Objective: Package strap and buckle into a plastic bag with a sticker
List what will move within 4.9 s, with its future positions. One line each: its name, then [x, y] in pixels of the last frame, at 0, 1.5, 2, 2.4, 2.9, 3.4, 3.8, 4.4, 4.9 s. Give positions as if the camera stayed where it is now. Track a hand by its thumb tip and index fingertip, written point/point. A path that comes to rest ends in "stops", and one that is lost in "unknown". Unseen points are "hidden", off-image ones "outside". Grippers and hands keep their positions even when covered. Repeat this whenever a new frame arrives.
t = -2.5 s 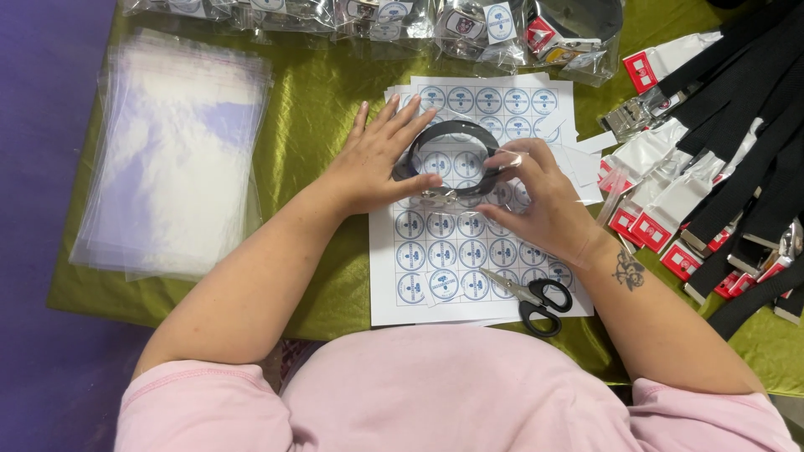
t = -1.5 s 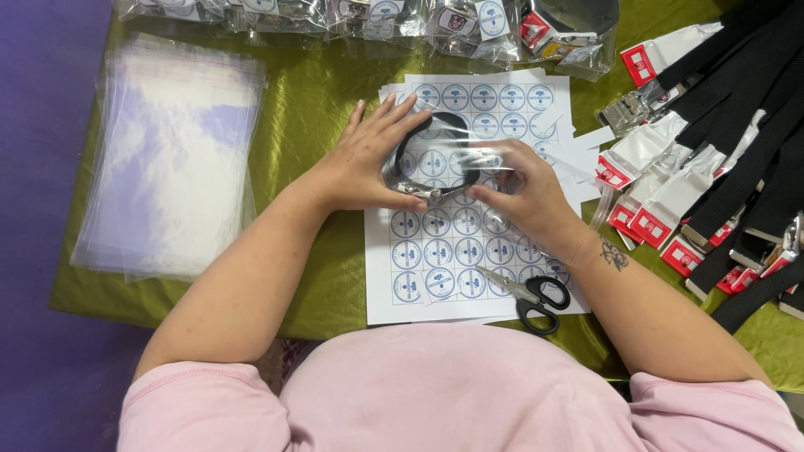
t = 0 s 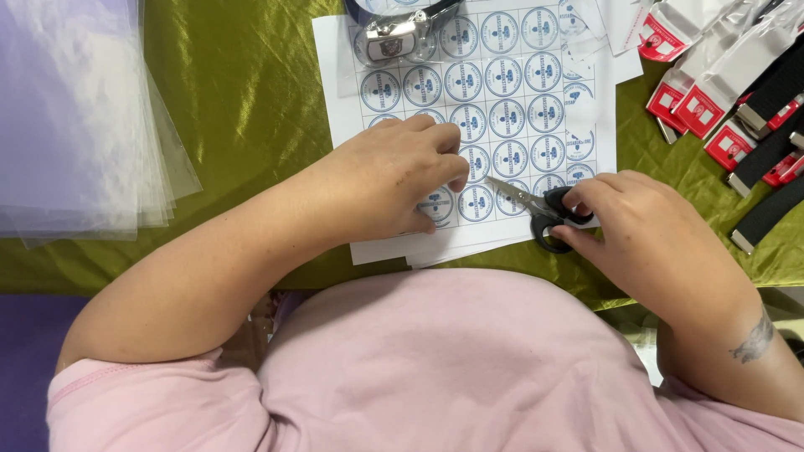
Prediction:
black-handled scissors: [543, 210] [513, 196] [518, 203] [518, 207] [518, 207] [518, 198] [518, 196] [523, 206] [527, 207]
single round blue logo sticker: hidden [422, 121] [433, 129] [438, 138] [434, 138] [441, 138] [436, 134] [439, 148] [441, 151]
left hand: [419, 220]/[447, 190] [435, 131]/[426, 130] [452, 133]/[434, 153] [457, 141]/[446, 159] [452, 141]/[442, 160] [458, 140]/[445, 150] [443, 127]/[432, 131] [448, 142]/[439, 145] [451, 145]/[440, 147]
right hand: [559, 236]/[580, 211] [512, 233]/[500, 200] [512, 231]/[483, 193] [505, 233]/[483, 197] [498, 232]/[489, 208] [493, 223]/[503, 209] [491, 221]/[505, 209] [492, 228]/[501, 211] [490, 223]/[498, 210]

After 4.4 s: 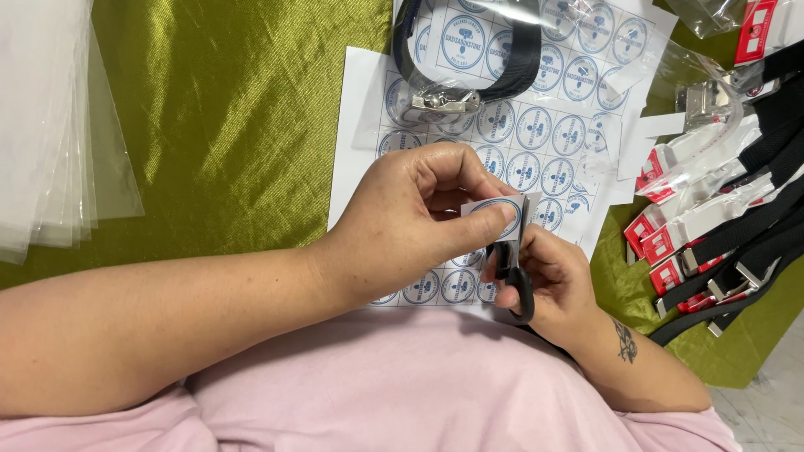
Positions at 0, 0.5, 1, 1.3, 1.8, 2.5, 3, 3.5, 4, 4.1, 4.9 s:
clear plastic bag with coiled black belt: [490, 54] [490, 54] [490, 54] [490, 54] [490, 54] [519, 21] outside outside [527, 13] [525, 43] [560, 76]
black-handled scissors: [515, 261] [517, 261] [528, 212] [498, 189] [505, 157] stops
single round blue logo sticker: [495, 217] [494, 221] [486, 164] [527, 198] [598, 199] [606, 80] [490, 80] [470, 78] hidden hidden hidden
left hand: [508, 215]/[495, 213] [509, 219]/[494, 215] [501, 157]/[489, 148] [513, 192]/[506, 173] [550, 203]/[554, 197] [447, 22]/outside outside outside [516, 14]/outside [521, 16]/outside outside
right hand: [505, 300]/[503, 270] [504, 294]/[501, 269] [508, 235]/[524, 208] [522, 230]/[541, 202] [610, 215]/[608, 213] [624, 93]/[627, 87] [523, 85]/[512, 80] [500, 88]/[509, 84] [736, 115]/[711, 104] [710, 129]/[693, 119] [757, 102]/[743, 109]

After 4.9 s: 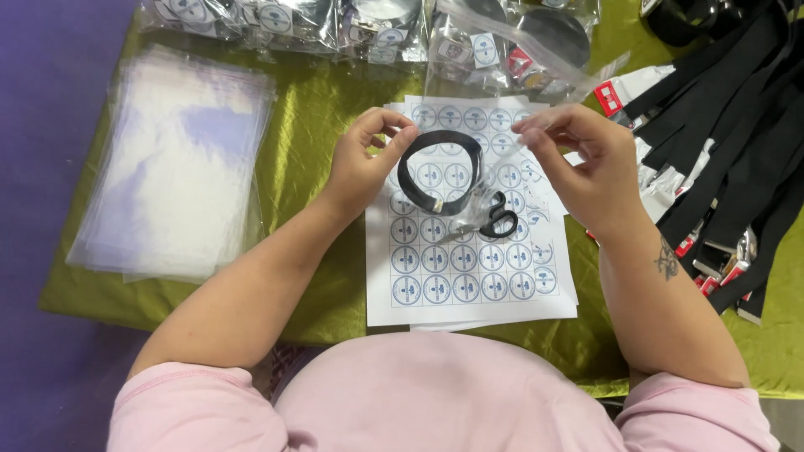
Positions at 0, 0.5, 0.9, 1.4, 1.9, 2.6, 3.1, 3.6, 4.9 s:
clear plastic bag with coiled black belt: [459, 157] [464, 121] [465, 119] [466, 118] [452, 135] [451, 133] [448, 134] [447, 145] [453, 142]
left hand: [415, 129]/[414, 128] [418, 126]/[405, 86] [411, 115]/[410, 114] [397, 117]/[397, 119] [400, 120]/[397, 124] [397, 116]/[391, 130] [391, 114]/[390, 138] [382, 116]/[384, 147] [419, 146]/[411, 134]
right hand: [524, 134]/[525, 139] [530, 119]/[531, 122] [552, 114]/[550, 119] [556, 105]/[557, 107] [503, 147]/[510, 136] [524, 121]/[517, 124] [513, 135]/[534, 98] [516, 133]/[517, 128] [476, 155]/[470, 145]

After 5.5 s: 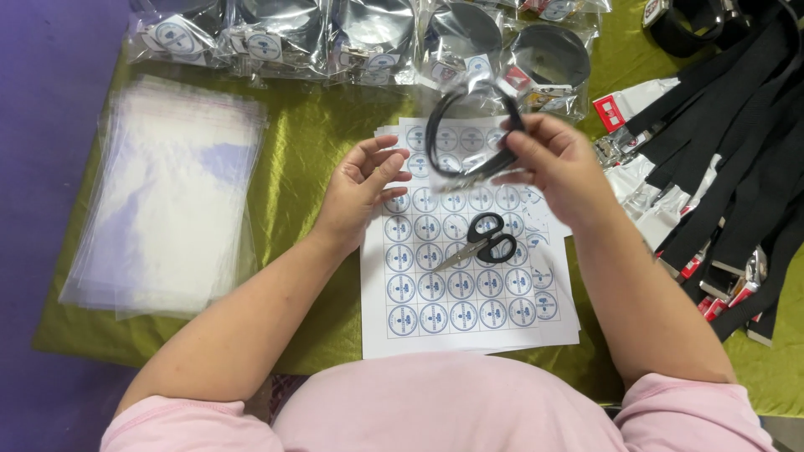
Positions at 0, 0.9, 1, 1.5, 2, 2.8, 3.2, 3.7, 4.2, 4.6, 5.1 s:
clear plastic bag with coiled black belt: [472, 133] [557, 56] [551, 73] stops
black-handled scissors: [479, 245] [479, 245] [479, 245] [479, 245] [479, 245] [551, 182] [509, 185] [577, 159] [477, 206] stops
sheet of round blue logo stickers: [452, 267] [452, 267] [452, 267] [452, 267] [452, 267] [455, 239] [467, 253] [446, 214] [466, 227] [453, 225] [453, 225]
black belt with yellow buckle and red tag: hidden hidden hidden hidden hidden hidden hidden hidden hidden [728, 198] [720, 179]
left hand: [400, 158]/[394, 141] [399, 160]/[404, 147] [414, 171]/[415, 157] [435, 213]/[429, 165] [417, 197]/[399, 163] [415, 183]/[414, 155] [414, 206]/[421, 188] [389, 163]/[394, 136] [402, 177]/[402, 130] [412, 187]/[420, 150] [424, 192]/[435, 159]
right hand: [510, 140]/[503, 133] [588, 12]/outside [552, 21]/outside [517, 45]/[536, 10] [521, 154]/[517, 147] [552, 197]/[552, 181] [502, 201]/[496, 193] [564, 168]/[564, 167] [514, 204]/[513, 188] [673, 177]/[706, 164] [734, 165]/[755, 126]

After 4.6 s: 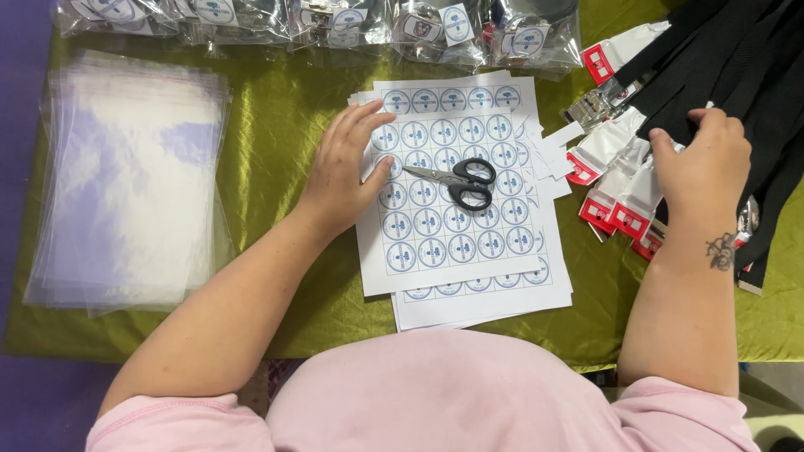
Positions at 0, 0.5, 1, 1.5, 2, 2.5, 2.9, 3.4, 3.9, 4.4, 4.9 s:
black belt with yellow buckle and red tag: [716, 151] [707, 131] [491, 204] [451, 194] [485, 185] [466, 212] [464, 197] stops
left hand: [387, 160]/[393, 120] [399, 165]/[408, 129] [462, 259]/[468, 203] [428, 198]/[440, 171] [430, 221]/[434, 191] [416, 183]/[419, 156] [405, 177]/[409, 156] [400, 167]/[404, 159] stops
right hand: [660, 132]/[693, 117] [722, 115]/[744, 71] [481, 223]/[466, 180] [499, 185]/[509, 162] [501, 187]/[474, 156] [438, 230]/[446, 197] [446, 218]/[460, 181] [458, 200]/[464, 177] stops

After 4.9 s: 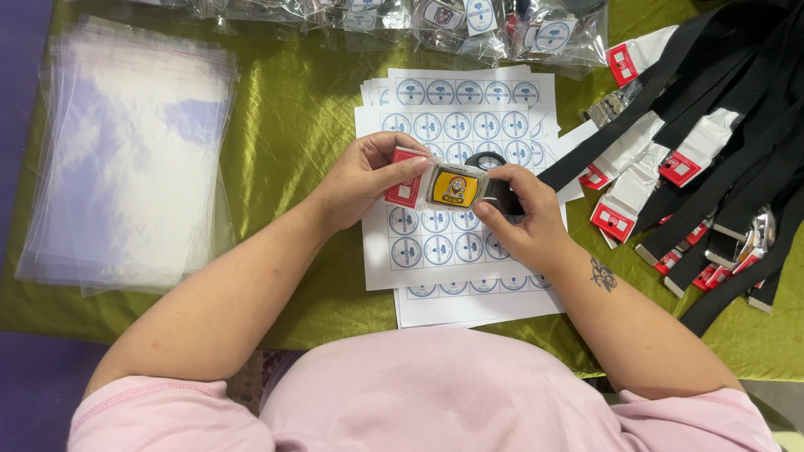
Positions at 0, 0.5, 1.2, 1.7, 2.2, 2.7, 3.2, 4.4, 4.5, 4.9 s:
black belt with yellow buckle and red tag: [490, 193] [491, 194] [489, 193] [489, 193] [489, 193] [483, 215] [480, 225] [471, 217] [469, 212] [442, 163]
left hand: [425, 162]/[429, 157] [426, 163]/[425, 160] [425, 162]/[426, 159] [425, 162]/[426, 158] [426, 164]/[427, 160] [462, 234]/[485, 204] [465, 241]/[467, 216] [453, 207]/[446, 205] [451, 195]/[444, 200] [305, 95]/[322, 104]
right hand: [479, 199]/[485, 179] [476, 197]/[484, 175] [477, 197]/[484, 176] [477, 197]/[484, 177] [477, 199]/[484, 178] [457, 227]/[476, 211] [452, 237]/[471, 238] [467, 216]/[484, 219] [474, 209]/[489, 212] [515, 181]/[521, 192]

